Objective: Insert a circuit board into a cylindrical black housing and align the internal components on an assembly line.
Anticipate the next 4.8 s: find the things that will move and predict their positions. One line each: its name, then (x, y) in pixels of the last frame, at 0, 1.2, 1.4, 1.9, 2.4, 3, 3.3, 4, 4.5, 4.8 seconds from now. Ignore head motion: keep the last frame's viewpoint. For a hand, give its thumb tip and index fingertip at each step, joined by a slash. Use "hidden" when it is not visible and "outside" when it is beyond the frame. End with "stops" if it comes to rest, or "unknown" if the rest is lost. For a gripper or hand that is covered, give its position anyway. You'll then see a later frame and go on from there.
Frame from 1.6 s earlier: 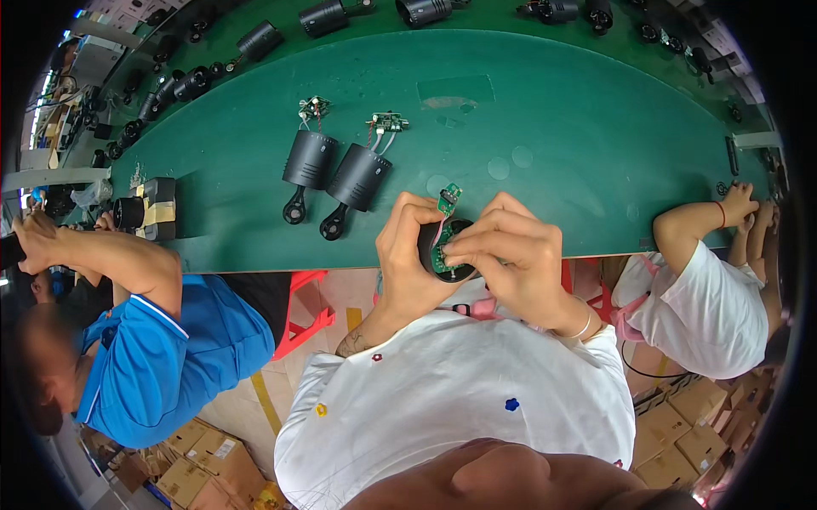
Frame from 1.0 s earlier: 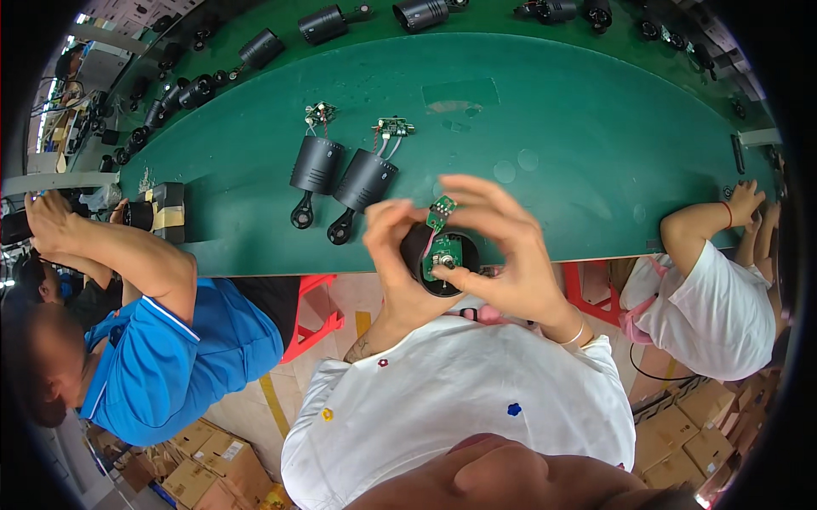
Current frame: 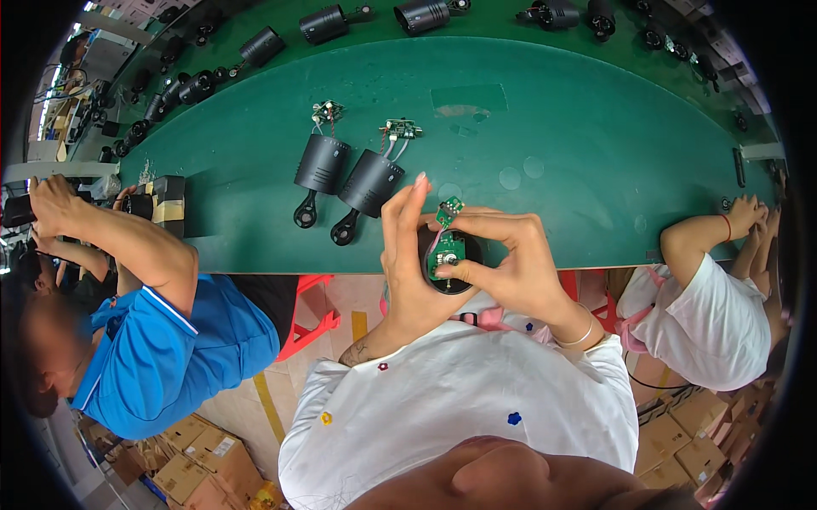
black cylindrical housing with wired circuit board: (451, 259) (446, 257) (440, 265) (442, 265) (439, 254) (441, 254) (438, 259) (440, 259) (493, 236) (531, 184)
left hand: (480, 257)/(424, 176) (476, 262)/(448, 217) (478, 253)/(444, 227) (474, 258)/(430, 234) (469, 237)/(431, 224) (464, 243)/(436, 228) (468, 249)/(435, 231) (467, 248)/(436, 225) (496, 245)/(475, 213) (325, 417)/(270, 335)
right hand: (452, 273)/(446, 233) (459, 256)/(465, 240) (452, 274)/(455, 264) (441, 278)/(441, 266) (439, 269)/(438, 248) (433, 278)/(437, 202) (445, 287)/(439, 205) (447, 279)/(442, 212) (479, 277)/(456, 204) (528, 228)/(525, 159)

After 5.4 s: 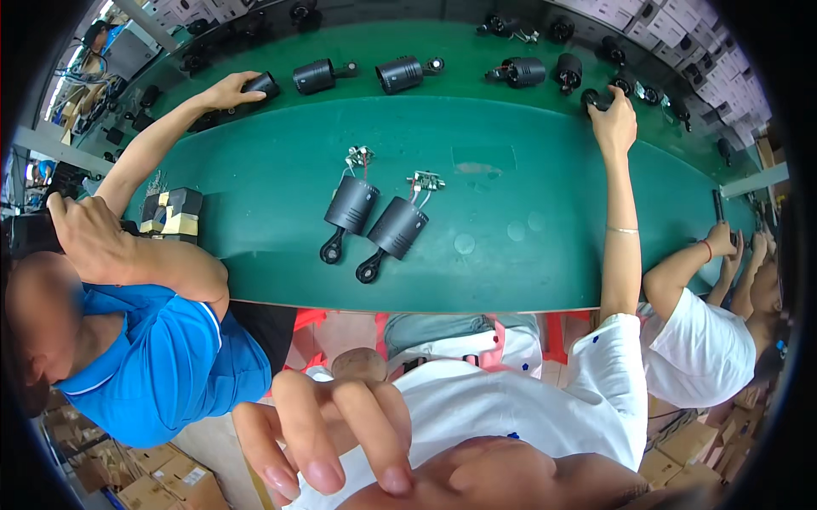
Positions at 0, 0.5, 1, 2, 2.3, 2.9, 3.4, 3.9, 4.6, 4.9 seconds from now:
black cylindrical housing with wired circuit board: (597, 103) hidden hidden (590, 127) stops
black cylindrical housing with wired circuit board: (497, 25) (497, 25) (506, 32) (492, 396) (465, 328) (489, 330) (462, 322) (476, 334) (484, 312) (479, 300)
left hand: (331, 506)/(288, 491) (415, 332)/(395, 294) (442, 309)/(417, 290) (460, 347)/(523, 246) (435, 363)/(511, 294) (498, 363)/(507, 281) (432, 340)/(501, 274) (479, 378)/(483, 296) (503, 343)/(486, 274) (499, 319)/(499, 252)
right hand: (594, 107)/(610, 91) (563, 48)/(568, 34) (484, 32)/(503, 39) (575, 293)/(572, 277) (536, 270)/(539, 252) (539, 263)/(572, 275) (531, 279)/(538, 281) (493, 272)/(493, 279) (518, 272)/(525, 262) (507, 296)/(502, 292)

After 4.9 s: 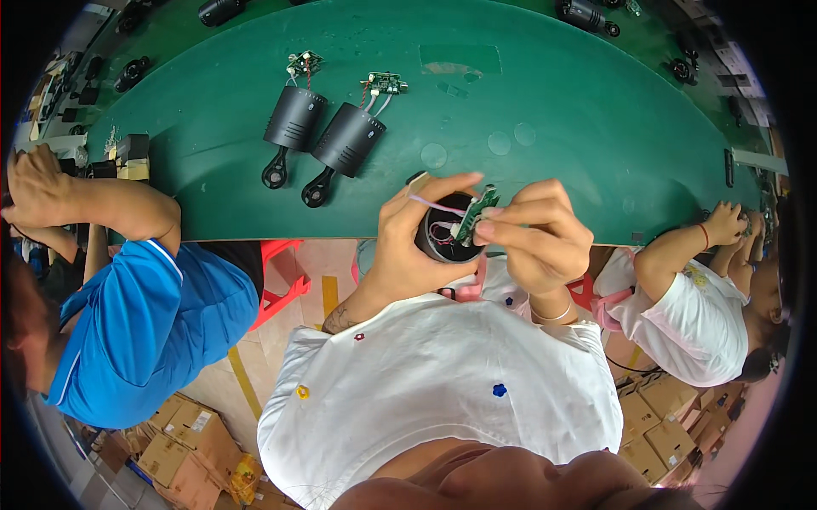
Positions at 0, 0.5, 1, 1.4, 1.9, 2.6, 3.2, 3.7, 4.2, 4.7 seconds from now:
black cylindrical housing with wired circuit board: (452, 231) (449, 233) (442, 231) (438, 235) (437, 243) (434, 245) (432, 235) (431, 232) (435, 220) (445, 220)
left hand: (480, 254)/(476, 170) (476, 242)/(466, 158) (470, 232)/(448, 148) (468, 241)/(444, 154) (464, 240)/(455, 166) (460, 241)/(468, 172) (455, 233)/(458, 160) (469, 242)/(398, 128) (459, 237)/(414, 120) (467, 237)/(409, 118)
right hand: (488, 228)/(479, 224) (473, 249)/(456, 248) (458, 236)/(443, 241) (453, 242)/(437, 246) (455, 248)/(442, 251) (450, 251)/(440, 248) (442, 239)/(432, 238) (437, 235)/(418, 197) (434, 235)/(413, 197) (447, 231)/(444, 190)

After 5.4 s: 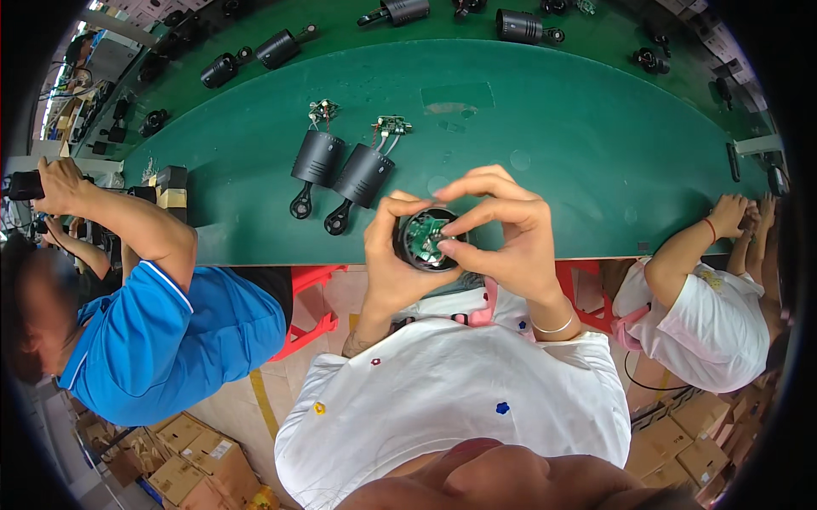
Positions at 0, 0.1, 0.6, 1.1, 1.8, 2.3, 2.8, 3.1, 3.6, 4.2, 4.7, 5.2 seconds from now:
black cylindrical housing with wired circuit board: (430, 238) (431, 243) (436, 248) (432, 245) (424, 239) (424, 241) (426, 239) (424, 239) (634, 67) (558, 31) stops
black cylindrical housing with wired circuit board: (554, 4) (554, 4) (554, 4) (554, 4) (554, 4) (554, 4) (554, 4) (554, 4) (554, 4) (554, 4) outside (445, 230)
left hand: (461, 259)/(429, 207) (464, 257)/(431, 210) (462, 248)/(432, 217) (452, 236)/(423, 216) (442, 224)/(422, 208) (441, 227)/(427, 209) (448, 233)/(419, 209) (449, 239)/(414, 207) (459, 227)/(435, 191) (472, 235)/(465, 222) (481, 241)/(472, 224) (481, 264)/(436, 168)
right hand: (444, 253)/(448, 239) (440, 256)/(444, 242) (430, 258)/(432, 250) (425, 256)/(428, 252) (412, 250)/(423, 183) (415, 252)/(436, 198) (417, 262)/(431, 193) (423, 253)/(431, 188) (633, 80)/(655, 60) (539, 7)/(563, 5) outside (489, 255)/(459, 227)

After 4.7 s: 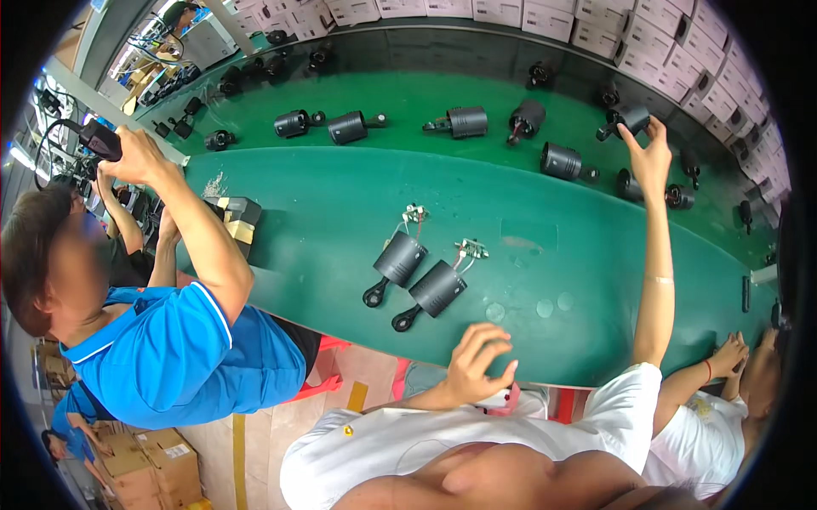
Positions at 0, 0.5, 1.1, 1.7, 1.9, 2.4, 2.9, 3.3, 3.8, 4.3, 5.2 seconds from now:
black cylindrical housing with wired circuit board: (629, 121) (491, 352) (484, 395) (483, 401) (484, 394) (483, 381) (466, 393) (445, 393) (450, 407) (466, 410) (469, 396)
left hand: (512, 361)/(509, 348) (513, 385)/(498, 302) (488, 429)/(518, 364) (472, 420)/(520, 366) (485, 419)/(522, 352) (487, 405)/(510, 340) (470, 426)/(498, 351) (432, 423)/(497, 350) (414, 416)/(516, 374) (456, 445)/(520, 383) (460, 420)/(494, 358)
right hand: (618, 130)/(642, 120) (519, 378)/(505, 355) (534, 346)/(529, 332) (529, 356)/(529, 346) (526, 340)/(528, 328) (516, 349)/(516, 337) (515, 358)/(523, 354) (530, 352)/(537, 357) (495, 355)/(502, 349) (535, 361)/(533, 354) (534, 351)/(537, 346)

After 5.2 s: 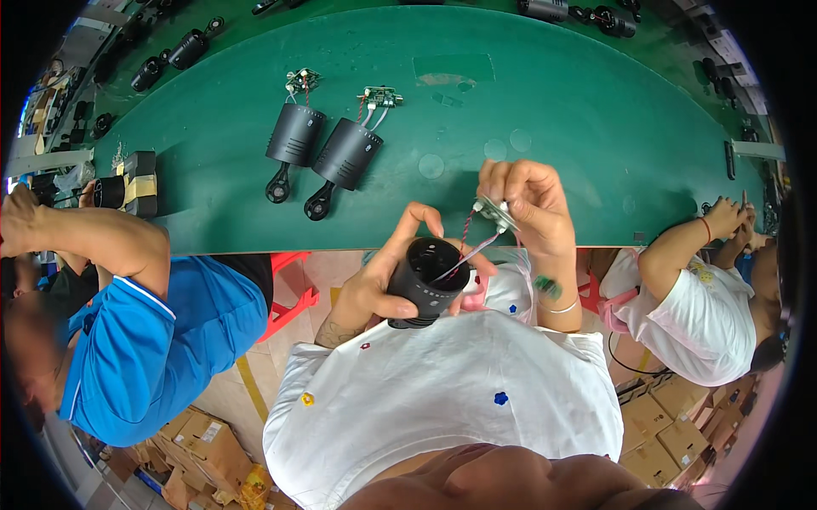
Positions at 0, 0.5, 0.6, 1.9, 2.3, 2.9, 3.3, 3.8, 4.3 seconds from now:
black cylindrical housing with wired circuit board: (429, 279) (440, 298) (443, 300) (429, 294) (443, 286) (440, 251) (447, 247) (446, 248) (448, 254)
left hand: (420, 317)/(445, 225) (421, 346)/(482, 264) (443, 341)/(486, 274) (410, 339)/(452, 248) (437, 335)/(478, 253) (471, 296)/(455, 209) (470, 280)/(454, 210) (474, 258)/(463, 209) (478, 263)/(469, 218)
right hand: (498, 207)/(499, 200) (509, 222)/(509, 201) (487, 216)/(488, 197) (500, 224)/(516, 203) (503, 212)/(517, 187) (478, 192)/(482, 174) (475, 222)/(481, 212) (470, 246)/(460, 251) (464, 271)/(457, 273)

